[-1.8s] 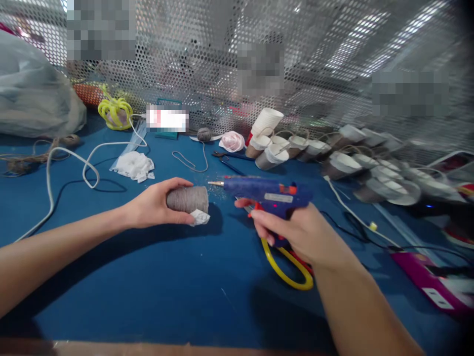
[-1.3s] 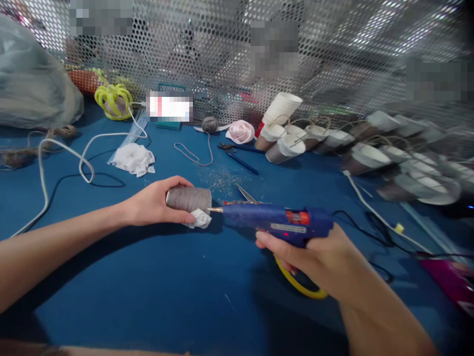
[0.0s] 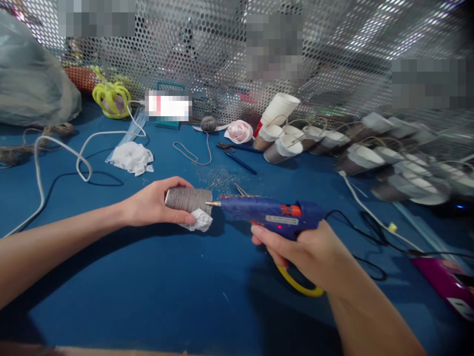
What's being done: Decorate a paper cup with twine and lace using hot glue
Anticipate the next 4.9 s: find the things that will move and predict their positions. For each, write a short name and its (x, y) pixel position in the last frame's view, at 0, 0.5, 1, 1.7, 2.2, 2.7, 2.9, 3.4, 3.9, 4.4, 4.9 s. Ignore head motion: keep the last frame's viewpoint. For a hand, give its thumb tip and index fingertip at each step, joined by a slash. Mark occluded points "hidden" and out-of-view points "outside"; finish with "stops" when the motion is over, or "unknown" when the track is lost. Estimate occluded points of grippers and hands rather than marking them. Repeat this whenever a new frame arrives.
blue hot glue gun: (276, 216) (284, 214) (286, 210) (290, 210) (290, 212) (281, 210) (283, 213) (283, 212) (282, 210) (282, 206) (282, 214)
right hand: (250, 225)/(278, 256) (255, 223)/(268, 251) (256, 220)/(257, 241) (262, 224)/(261, 234) (260, 223)/(274, 251) (255, 220)/(259, 235) (254, 224)/(259, 238) (256, 224)/(257, 237) (255, 223)/(255, 234) (256, 218)/(255, 232) (254, 226)/(257, 242)

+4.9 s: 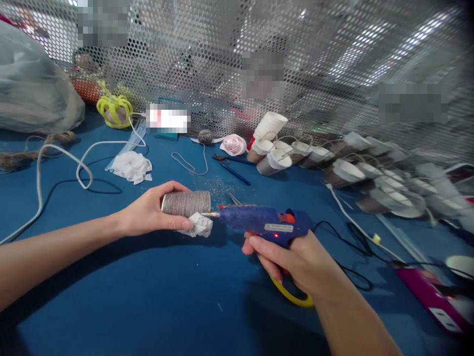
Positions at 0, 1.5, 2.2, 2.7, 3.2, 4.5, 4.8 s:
twine-wrapped paper cup with white lace: (187, 207) (186, 207) (199, 208) (197, 219) (194, 225) (183, 234) (182, 235)
blue hot glue gun: (271, 223) (271, 195) (270, 205) stops
left hand: (194, 224)/(190, 199) (191, 207)/(190, 197) (198, 241)/(195, 187) (190, 234)/(205, 229) (193, 224)/(190, 225) (193, 205)/(181, 206) (193, 205)/(181, 206)
right hand: (247, 235)/(249, 251) (253, 195)/(250, 193) (216, 205)/(216, 209) (210, 208)/(213, 212) (206, 226)/(208, 230) (199, 256)/(207, 273) (199, 255)/(207, 271)

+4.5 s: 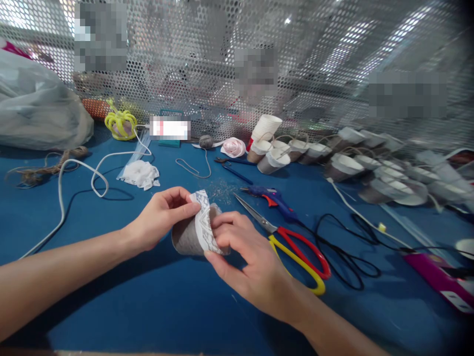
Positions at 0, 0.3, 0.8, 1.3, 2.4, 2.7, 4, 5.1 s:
twine-wrapped paper cup with white lace: (196, 230) (195, 231) (192, 235) (202, 222) (207, 231) (207, 233) (201, 228) (199, 221)
left hand: (203, 204)/(191, 206) (202, 204)/(191, 206) (204, 204)/(193, 207) (215, 234)/(206, 206) (212, 257)/(209, 200) (211, 256)/(211, 201) (212, 213)/(211, 218) (201, 211)/(196, 211)
right hand: (212, 248)/(221, 262) (212, 248)/(221, 261) (212, 251)/(221, 262) (217, 233)/(220, 235) (217, 222)/(219, 227) (218, 216)/(221, 227) (222, 218)/(223, 221) (212, 233)/(216, 242)

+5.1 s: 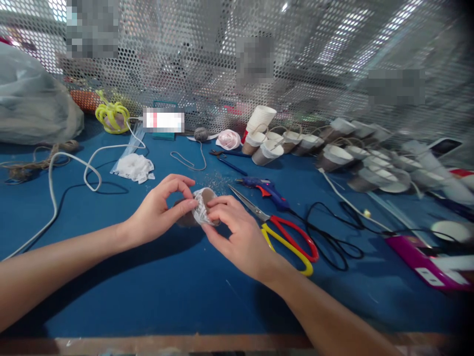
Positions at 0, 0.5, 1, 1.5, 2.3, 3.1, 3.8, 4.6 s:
twine-wrapped paper cup with white lace: (194, 211) (195, 203) (193, 203) (198, 203) (191, 201) (187, 205) (191, 203) (192, 205)
left hand: (196, 201)/(191, 201) (200, 218)/(196, 196) (199, 210)/(196, 198) (200, 218)/(204, 217) (202, 213)/(196, 185) (201, 209)/(194, 191) (201, 213)/(194, 191) (198, 216)/(189, 195)
right hand: (206, 222)/(211, 230) (211, 215)/(216, 221) (208, 218)/(212, 224) (208, 218)/(209, 222) (207, 223)/(214, 215) (285, 161)/(286, 176) (272, 198)/(275, 195) (251, 206)/(244, 211)

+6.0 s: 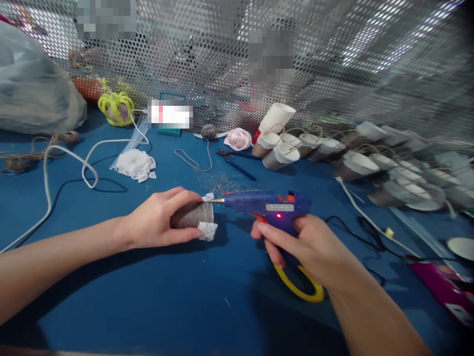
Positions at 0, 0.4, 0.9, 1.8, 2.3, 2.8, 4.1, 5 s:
blue hot glue gun: (273, 208) (274, 209) (278, 213) (278, 213) (280, 211) (281, 209) (278, 213) (276, 218)
right hand: (254, 224)/(254, 240) (254, 225)/(263, 247) (258, 229)/(280, 260) (258, 231)/(264, 250) (260, 228)/(265, 249) (259, 227)/(267, 248) (257, 230)/(262, 249) (256, 233)/(263, 253)

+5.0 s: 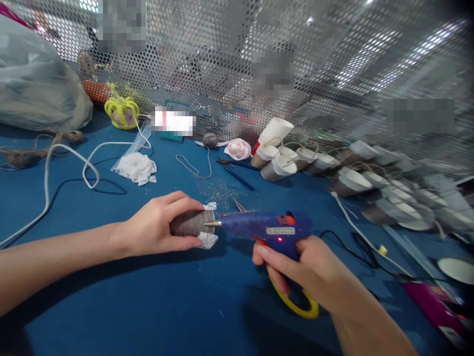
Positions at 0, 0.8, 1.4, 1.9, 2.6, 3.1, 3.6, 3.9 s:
blue hot glue gun: (273, 228) (271, 226) (269, 228) (282, 218) (274, 229) (278, 227) (281, 227) (287, 227)
left hand: (199, 241)/(203, 211) (197, 239)/(196, 203) (196, 239)/(196, 203) (195, 237)/(196, 199) (196, 239)/(199, 204) (195, 238)/(198, 202) stops
right hand: (253, 243)/(259, 264) (252, 240)/(252, 259) (251, 242)/(251, 259) (260, 235)/(260, 252) (254, 243)/(259, 265) (254, 242)/(269, 276) (256, 241)/(286, 288) (261, 240)/(290, 287)

